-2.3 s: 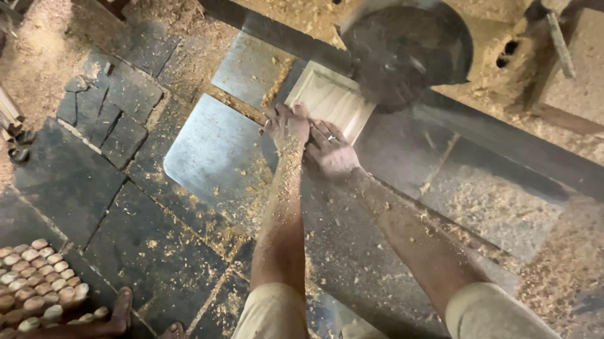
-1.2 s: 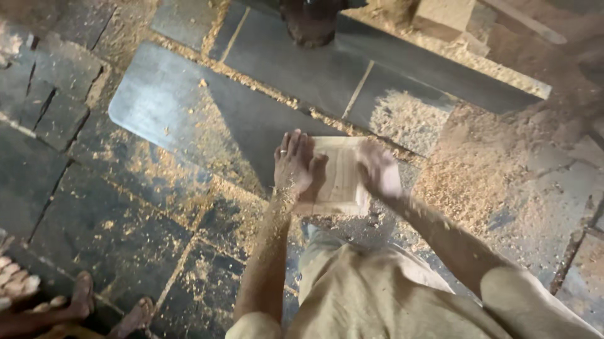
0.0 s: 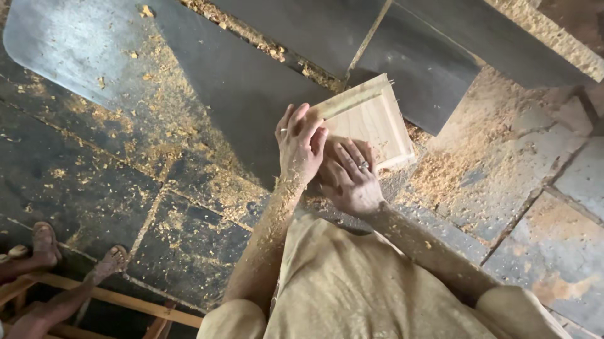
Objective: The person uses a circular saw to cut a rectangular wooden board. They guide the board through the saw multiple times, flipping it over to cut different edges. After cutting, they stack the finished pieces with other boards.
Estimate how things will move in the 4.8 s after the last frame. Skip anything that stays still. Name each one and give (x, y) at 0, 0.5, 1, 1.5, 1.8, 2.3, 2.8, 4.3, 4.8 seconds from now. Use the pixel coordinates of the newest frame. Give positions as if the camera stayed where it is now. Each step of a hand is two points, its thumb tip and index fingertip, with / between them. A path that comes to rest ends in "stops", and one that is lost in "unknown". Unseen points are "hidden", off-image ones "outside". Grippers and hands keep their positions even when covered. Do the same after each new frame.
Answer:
small square wooden panel: (363, 130) (392, 69) (373, 31) (351, 19) (345, 16) (336, 10) (324, 10) outside outside
left hand: (324, 130)/(321, 119) (341, 86)/(330, 73) (329, 39)/(305, 27) (311, 21)/(280, 13) (304, 18)/(274, 11) (293, 11)/(263, 3) (278, 6)/outside outside outside
right hand: (324, 185)/(331, 157) (370, 138)/(361, 99) (350, 94)/(353, 64) (326, 87)/(331, 56) (325, 85)/(323, 52) (315, 73)/(315, 43) (310, 67)/(302, 35) (277, 52)/(276, 23) (277, 50)/(269, 20)

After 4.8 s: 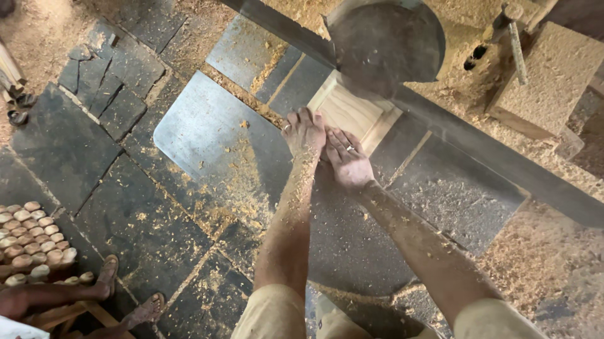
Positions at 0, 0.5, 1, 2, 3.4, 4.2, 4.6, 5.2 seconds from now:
small square wooden panel: (353, 113) (344, 108) (334, 101) (332, 153) outside outside outside outside
left hand: (317, 113)/(303, 109) (310, 107)/(297, 107) (299, 99)/(288, 100) (298, 158)/(283, 150) outside outside outside outside
right hand: (332, 158)/(329, 138) (322, 154)/(322, 135) (310, 150)/(309, 126) (307, 205)/(306, 181) outside outside outside outside

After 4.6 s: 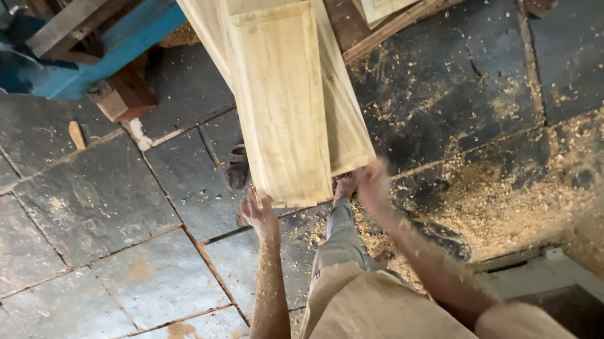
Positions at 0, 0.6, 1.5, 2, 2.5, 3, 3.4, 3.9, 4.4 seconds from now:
long rectangular wooden panel: (282, 105) (353, 191) outside outside outside outside outside outside outside
left hand: (263, 196)/(253, 188) (339, 217)/(337, 189) outside outside outside outside outside outside outside
right hand: (360, 168)/(368, 169) (399, 233)/(401, 236) outside outside outside outside outside outside outside

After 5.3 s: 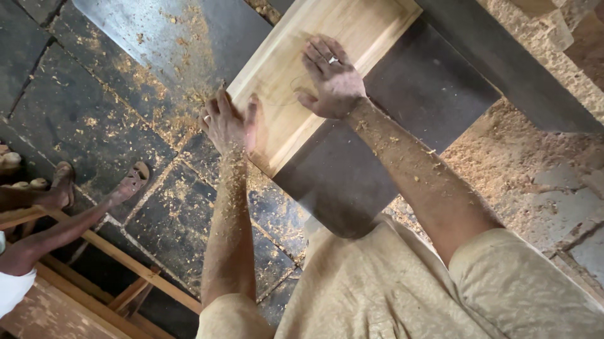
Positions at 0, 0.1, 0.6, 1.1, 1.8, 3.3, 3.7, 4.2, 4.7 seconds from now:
long rectangular wooden panel: (319, 66) (317, 64) (309, 55) (294, 45) (279, 32) (237, 16) (292, 81) (393, 142) (320, 66)
left hand: (254, 96)/(215, 86) (252, 94)/(215, 85) (241, 88)/(210, 83) (230, 77)/(203, 77) (217, 66)/(191, 64) (194, 63)/(166, 60) (245, 125)/(210, 117) (321, 164)/(295, 150) (252, 96)/(222, 88)
right hand: (301, 96)/(307, 54) (299, 93)/(306, 51) (289, 84)/(296, 45) (277, 73)/(285, 35) (266, 65)/(272, 24) (240, 44)/(238, 2) (286, 110)/(287, 69) (368, 160)/(382, 126) (303, 93)/(309, 53)

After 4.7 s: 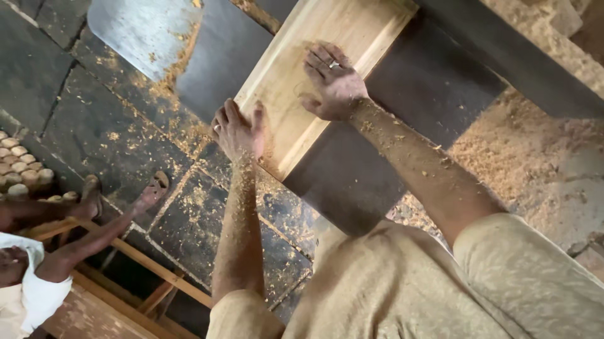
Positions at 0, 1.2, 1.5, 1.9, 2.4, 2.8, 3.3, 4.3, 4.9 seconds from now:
long rectangular wooden panel: (319, 73) (255, 41) (282, 107) (296, 120) (333, 119) (344, 119) stops
thick wooden block: hidden outside outside outside outside outside outside (503, 14) outside
left hand: (257, 106)/(229, 100) (214, 98)/(190, 101) (277, 174)/(250, 173) (288, 119)/(240, 108) (331, 114)/(282, 115) outside outside (523, 66)/(454, 41) outside
right hand: (306, 100)/(309, 60) (251, 73)/(242, 31) (294, 144)/(287, 120) (555, 61)/(567, 47) outside outside outside outside outside

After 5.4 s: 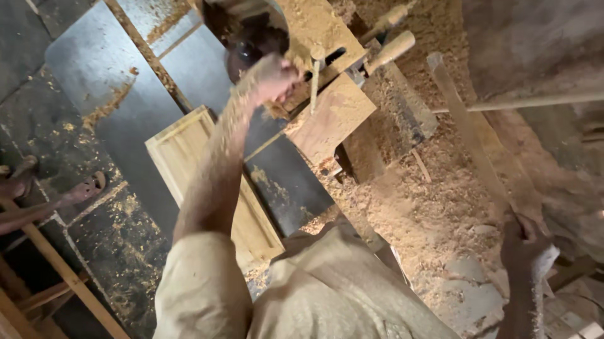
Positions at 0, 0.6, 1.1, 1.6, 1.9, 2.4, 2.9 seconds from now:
thin wooden stick: (469, 137) (346, 60) (461, 3) (418, 39) (401, 26) (391, 32) (373, 29)
left hand: (292, 78)/(293, 85) (239, 47)/(230, 22) (174, 255)/(163, 249) (161, 276)/(150, 270) (166, 279)/(151, 274) (170, 295)/(156, 291) (191, 315)/(181, 314)
right hand: (513, 219)/(517, 218) (426, 76)/(430, 72) (476, 28)/(477, 29) (484, 52)/(485, 52) (456, 29)/(462, 26) (427, 35)/(435, 38) (399, 24)/(405, 23)

